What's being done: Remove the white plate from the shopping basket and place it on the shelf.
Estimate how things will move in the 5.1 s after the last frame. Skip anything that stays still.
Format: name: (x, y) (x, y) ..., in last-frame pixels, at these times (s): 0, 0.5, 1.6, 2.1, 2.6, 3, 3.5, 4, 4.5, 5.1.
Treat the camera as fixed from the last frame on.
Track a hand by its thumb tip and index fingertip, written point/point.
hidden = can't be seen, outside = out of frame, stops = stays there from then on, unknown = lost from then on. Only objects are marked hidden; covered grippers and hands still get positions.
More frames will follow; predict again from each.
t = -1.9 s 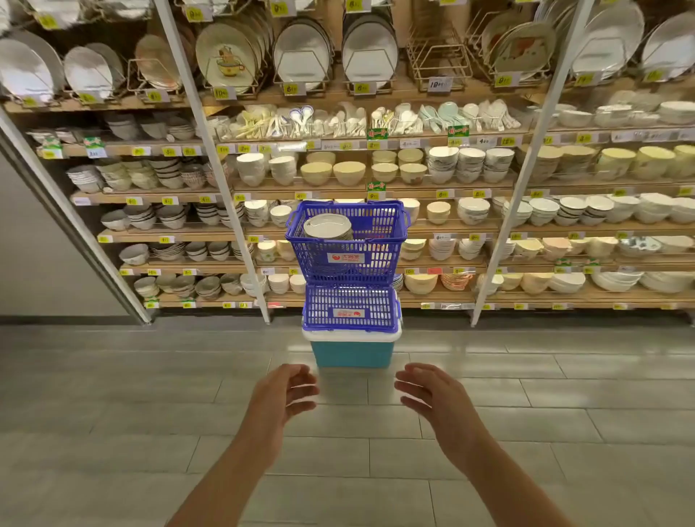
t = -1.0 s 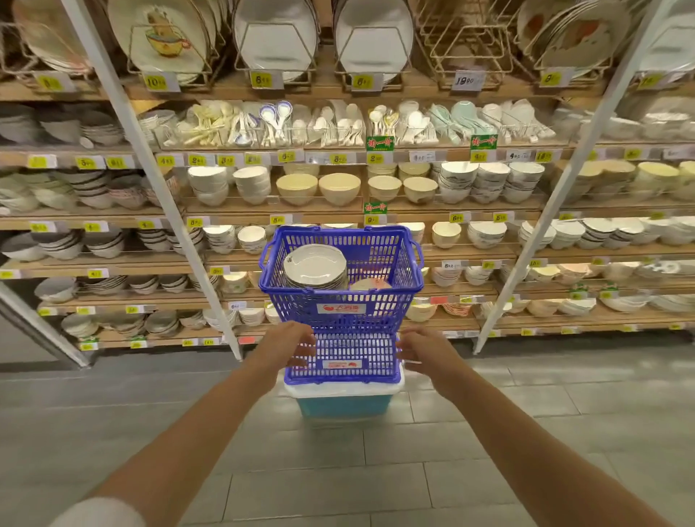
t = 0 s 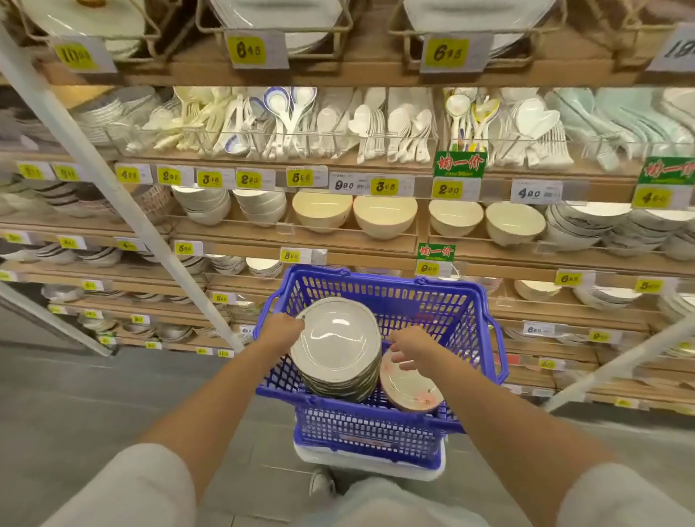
white plate with thin dark rim: (336, 338) (334, 338) (376, 287) (483, 263) outside outside outside outside outside outside
left hand: (299, 324)/(301, 331) (305, 321)/(299, 322) (341, 255)/(334, 241) (439, 202)/(448, 201) outside outside outside outside outside outside
right hand: (386, 337)/(390, 340) (372, 337)/(377, 341) (415, 287)/(416, 285) (550, 264)/(542, 254) outside outside outside outside outside outside

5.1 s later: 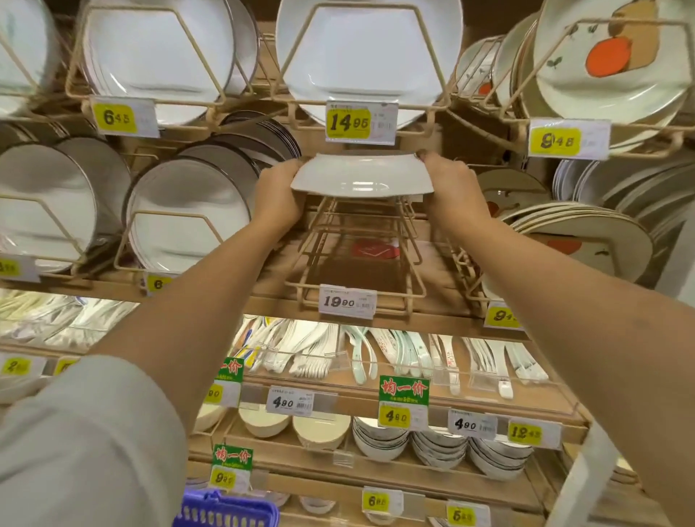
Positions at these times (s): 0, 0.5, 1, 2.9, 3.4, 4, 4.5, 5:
white plate with thin dark rim: (362, 176) (358, 156) (364, 145) (368, 170) (368, 184) stops
left hand: (304, 178)/(311, 175) (320, 162)/(327, 167) (322, 158)/(326, 156) (328, 180)/(326, 178) unknown
right hand: (418, 179)/(415, 168) (412, 166)/(400, 147) (407, 144)/(398, 134) (404, 183)/(406, 182) unknown

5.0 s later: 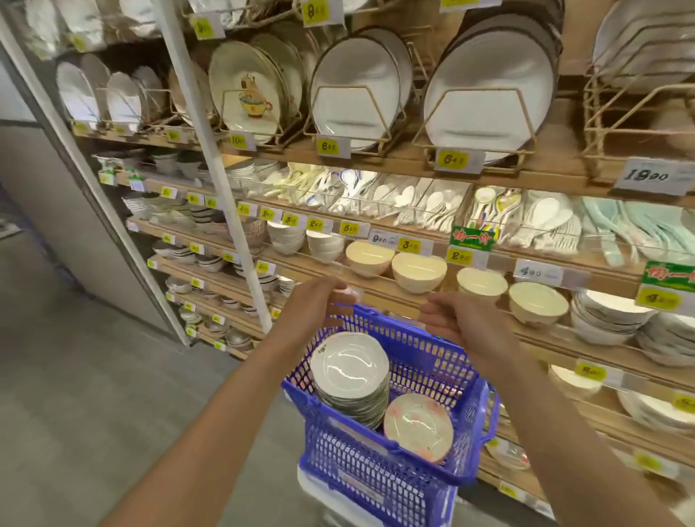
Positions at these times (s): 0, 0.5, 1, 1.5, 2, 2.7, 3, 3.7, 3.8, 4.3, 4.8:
white plate with thin dark rim: (350, 365) (350, 365) (351, 383) (356, 389) (359, 387) (405, 368) (477, 411) outside outside outside outside
left hand: (337, 280)/(352, 290) (292, 355)/(295, 358) (323, 375)/(323, 377) (318, 354)/(313, 353) (327, 347)/(319, 350) (370, 314)/(369, 324) (440, 347)/(436, 359) (649, 409)/(645, 419) (659, 388)/(660, 396) (667, 233)/(666, 219) outside
right hand: (434, 296)/(424, 300) (380, 375)/(376, 373) (374, 353)/(383, 341) (378, 351)/(387, 351) (384, 359)/(391, 363) (425, 344)/(426, 344) (516, 399)/(512, 390) outside outside outside outside

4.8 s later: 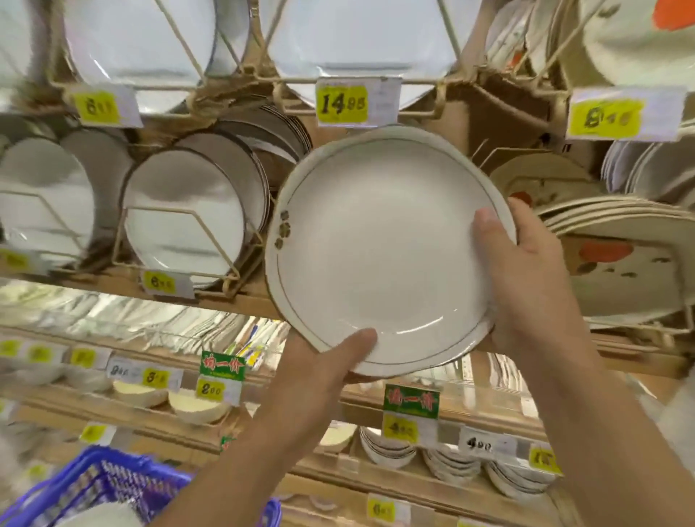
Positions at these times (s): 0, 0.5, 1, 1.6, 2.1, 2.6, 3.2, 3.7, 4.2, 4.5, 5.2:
white plate with thin dark rim: (389, 251) (419, 221) (383, 189) (377, 146) (390, 130) (385, 143) (383, 156) (384, 156) (384, 167) stops
left hand: (378, 343)/(364, 294) (319, 222)/(329, 194) (318, 203)/(326, 170) (320, 159)/(326, 144) (340, 135)/(341, 138) (344, 137)/(338, 136) (339, 157)/(341, 153) (354, 131)/(338, 142) (350, 170)/(350, 143) (330, 143)/(340, 171) (39, 363)/(128, 372)
right hand: (484, 204)/(463, 192) (504, 223)/(477, 221) (464, 180)/(443, 160) (462, 142)/(449, 131) (451, 132)/(447, 128) (426, 128)/(436, 133) (437, 137)/(440, 120) (437, 155)/(441, 152) (436, 159)/(442, 158) (436, 163)/(442, 165) (327, 332)/(296, 317)

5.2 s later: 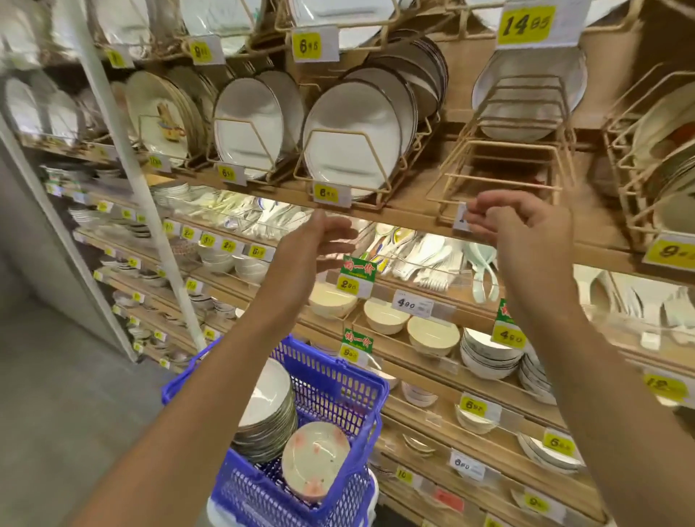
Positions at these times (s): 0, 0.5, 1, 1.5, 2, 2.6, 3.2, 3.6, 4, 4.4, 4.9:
white plate with thin dark rim: (256, 391) (256, 391) (256, 391) (249, 395) (253, 403) (267, 382) (320, 447) outside outside (514, 451) (480, 330)
left hand: (312, 209)/(353, 225) (153, 360)/(171, 372) (169, 389)/(175, 395) (218, 365)/(215, 371) (235, 369)/(233, 373) (255, 332)/(255, 337) (309, 367)/(317, 378) (393, 480)/(390, 498) (450, 451)/(460, 467) (475, 359)/(481, 374) (444, 260)/(446, 272)
right hand: (493, 212)/(476, 195) (299, 368)/(286, 361) (277, 373)/(269, 373) (282, 398)/(285, 406) (281, 399)/(280, 401) (292, 376)/(292, 380) (352, 455)/(358, 455) outside outside (603, 449)/(583, 441) (540, 310)/(524, 308)

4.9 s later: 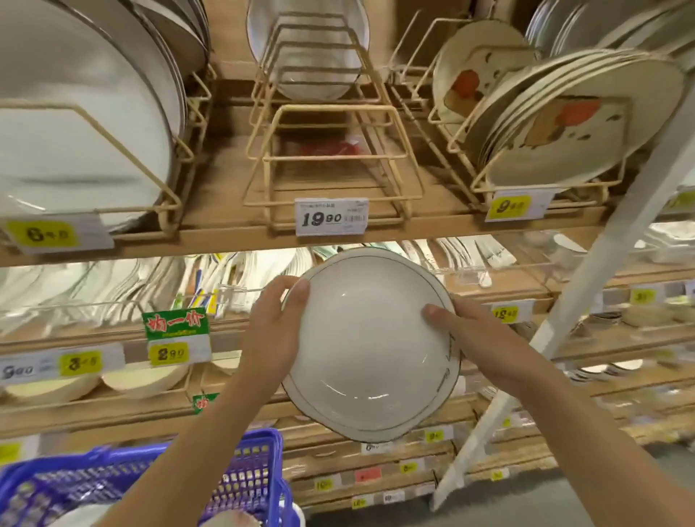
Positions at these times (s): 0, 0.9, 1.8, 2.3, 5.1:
white plate with thin dark rim: (369, 344) (461, 132) (324, 5) outside (314, 32)
left hand: (302, 280)/(311, 295) (316, 236)/(336, 210) (231, 39)/(251, 43) (238, 9)/(231, 8) unknown
right hand: (425, 303)/(408, 305) (528, 120)/(512, 133) (402, 23)/(389, 6) outside unknown

